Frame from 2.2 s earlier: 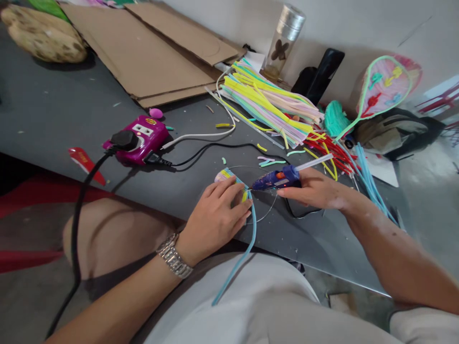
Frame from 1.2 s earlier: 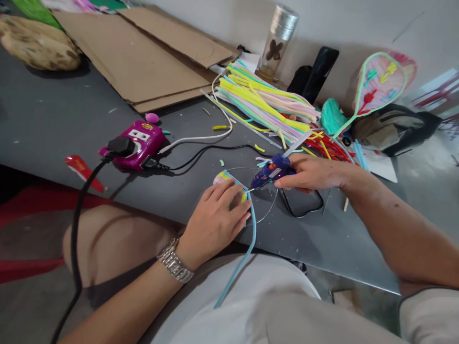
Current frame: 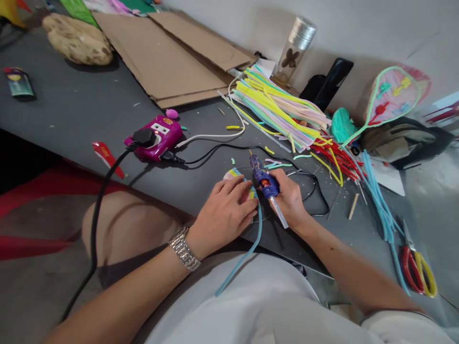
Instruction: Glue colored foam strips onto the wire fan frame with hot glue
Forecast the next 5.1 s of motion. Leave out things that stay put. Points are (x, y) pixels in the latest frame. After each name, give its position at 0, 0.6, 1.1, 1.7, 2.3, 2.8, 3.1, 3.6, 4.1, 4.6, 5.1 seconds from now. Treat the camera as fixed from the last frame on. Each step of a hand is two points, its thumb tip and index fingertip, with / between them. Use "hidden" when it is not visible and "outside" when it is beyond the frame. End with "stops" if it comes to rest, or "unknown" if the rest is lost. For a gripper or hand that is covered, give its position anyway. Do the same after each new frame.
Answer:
blue hot glue gun: (263, 179) (264, 176) (262, 175) (258, 177) (266, 174) (262, 173) (261, 172) (259, 173) stops
light blue fuzzy strip: (255, 246) (256, 244) (257, 245) (257, 247) (258, 243) (257, 246) (258, 246) (258, 246) (250, 262) (237, 257) (234, 256)
wire fan frame with colored strips: (247, 186) (248, 186) (246, 183) (244, 182) (244, 185) (243, 183) (244, 183) (243, 184) (245, 196) stops
left hand: (254, 210)/(256, 204) (255, 210)/(255, 205) (254, 212)/(256, 206) (253, 213)/(255, 207) (252, 212)/(254, 208) (251, 211)/(253, 209) (249, 211)/(253, 208) (250, 211)/(250, 210) (260, 247)/(270, 234) (248, 238)/(257, 235) (248, 231)/(254, 235)

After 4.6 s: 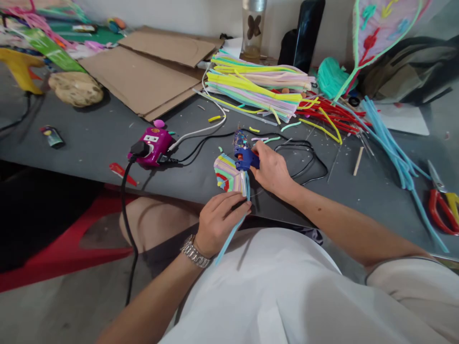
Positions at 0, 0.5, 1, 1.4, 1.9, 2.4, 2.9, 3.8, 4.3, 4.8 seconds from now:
blue hot glue gun: (244, 153) (244, 154) (243, 153) (243, 153) (244, 153) (267, 140) (287, 192) (280, 195) (279, 203) (279, 189)
light blue fuzzy strip: (236, 227) (233, 227) (232, 230) (231, 227) (226, 218) (228, 222) stops
wire fan frame with colored strips: (234, 176) (234, 176) (234, 176) (234, 176) (233, 172) (240, 176) (241, 174) stops
right hand: (251, 165)/(251, 157) (251, 166)/(251, 157) (251, 165)/(251, 156) (252, 165)/(251, 156) (251, 165)/(251, 155) (255, 153)/(263, 152) (281, 203)/(277, 201) (276, 206)/(271, 203) (276, 214)/(291, 218) (273, 199)/(274, 195)

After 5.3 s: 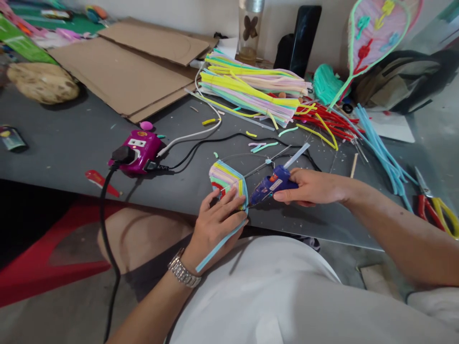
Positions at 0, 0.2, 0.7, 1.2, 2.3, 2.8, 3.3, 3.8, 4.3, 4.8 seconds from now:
blue hot glue gun: (274, 185) (272, 182) (284, 222) (281, 225) (277, 231) (281, 227) (345, 187) (410, 190) (437, 185) (427, 178)
light blue fuzzy strip: (226, 240) (226, 240) (227, 241) (226, 241) (223, 240) (222, 239) (221, 235) (228, 228) stops
left hand: (242, 219)/(247, 218) (242, 219)/(247, 218) (242, 219)/(246, 218) (241, 219)/(246, 218) (239, 218)/(246, 217) (238, 218)/(248, 215) (236, 216)/(250, 213) (236, 217)/(255, 209) unknown
right hand: (271, 202)/(290, 204) (271, 199)/(289, 200) (281, 231)/(292, 231) (280, 233)/(290, 234) (279, 234)/(289, 237) (279, 236)/(286, 232) (336, 194)/(340, 186) (402, 194)/(398, 188) (457, 174)/(437, 173) (449, 181)/(453, 178)

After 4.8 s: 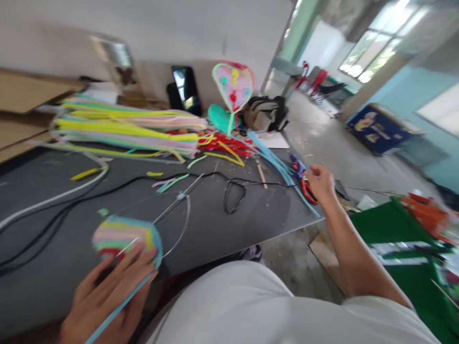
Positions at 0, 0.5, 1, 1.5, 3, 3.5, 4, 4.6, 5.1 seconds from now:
light blue fuzzy strip: (131, 295) (113, 308) (137, 273) (167, 247) (156, 225) (143, 223) (145, 227) (146, 224) (146, 228)
wire fan frame with colored strips: (146, 230) (146, 228) (146, 230) (142, 229) (143, 227) (133, 230) (144, 233) (154, 225) (141, 229)
small wooden stick: (261, 174) (261, 174) (261, 174) (261, 174) (261, 174) (261, 174) (261, 174) (264, 160) (189, 229)
left hand: (151, 272)/(166, 253) (151, 273)/(150, 252) (159, 272)/(159, 248) (152, 261)/(161, 254) (150, 260)/(162, 254) (147, 260)/(162, 232) (144, 258)/(167, 237) (154, 259)/(166, 237) (152, 259)/(164, 237)
right hand: (307, 168)/(308, 165) (151, 276)/(154, 281) (147, 272)/(149, 285) (161, 262)/(162, 264) (157, 229)/(163, 231) (159, 227)/(158, 231) (158, 220)/(163, 223) (262, 166)/(262, 171) (179, 238)/(187, 237)

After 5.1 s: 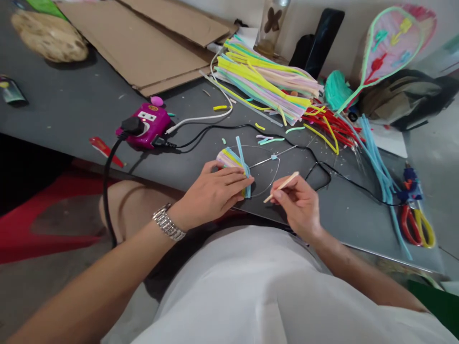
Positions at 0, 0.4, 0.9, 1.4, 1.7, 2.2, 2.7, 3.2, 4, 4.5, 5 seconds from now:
small wooden stick: (282, 187) (263, 194) (262, 192) (263, 190) (267, 189) (266, 188) (265, 189) (277, 181) (262, 156) stops
right hand: (275, 190)/(277, 193) (258, 197)/(253, 196) (257, 196)/(252, 196) (256, 193)/(252, 196) (261, 192)/(257, 194) (259, 190)/(257, 193) (258, 191)/(256, 194) (270, 183)/(268, 185) (257, 159)/(256, 164) stops

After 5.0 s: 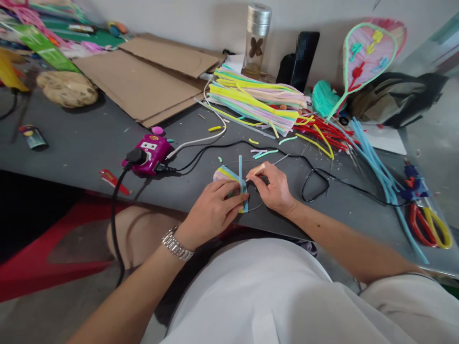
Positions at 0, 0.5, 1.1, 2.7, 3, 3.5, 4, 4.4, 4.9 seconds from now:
light blue fuzzy strip: (242, 183) (243, 183) (241, 184) (241, 181) (243, 180) (239, 187) (237, 189) (237, 192) (234, 195)
wire fan frame with colored strips: (237, 180) (238, 181) (236, 182) (245, 186) (244, 186) (244, 187) (244, 188) (242, 189) (242, 192)
small wooden stick: (256, 173) (254, 172) (265, 169) (352, 200) stops
red and yellow scissors: (427, 218) (427, 218) (427, 218) hidden hidden (290, 217) (283, 223) stops
left hand: (240, 205)/(249, 198) (239, 206)/(247, 197) (239, 204)/(249, 197) (239, 192)/(240, 185) (241, 189)/(240, 173) (241, 192)/(240, 194) (240, 193)/(239, 197) (239, 195)/(236, 200) (236, 197)/(237, 200)
right hand: (252, 175)/(252, 180) (250, 175)/(251, 181) (261, 168)/(260, 174) unknown

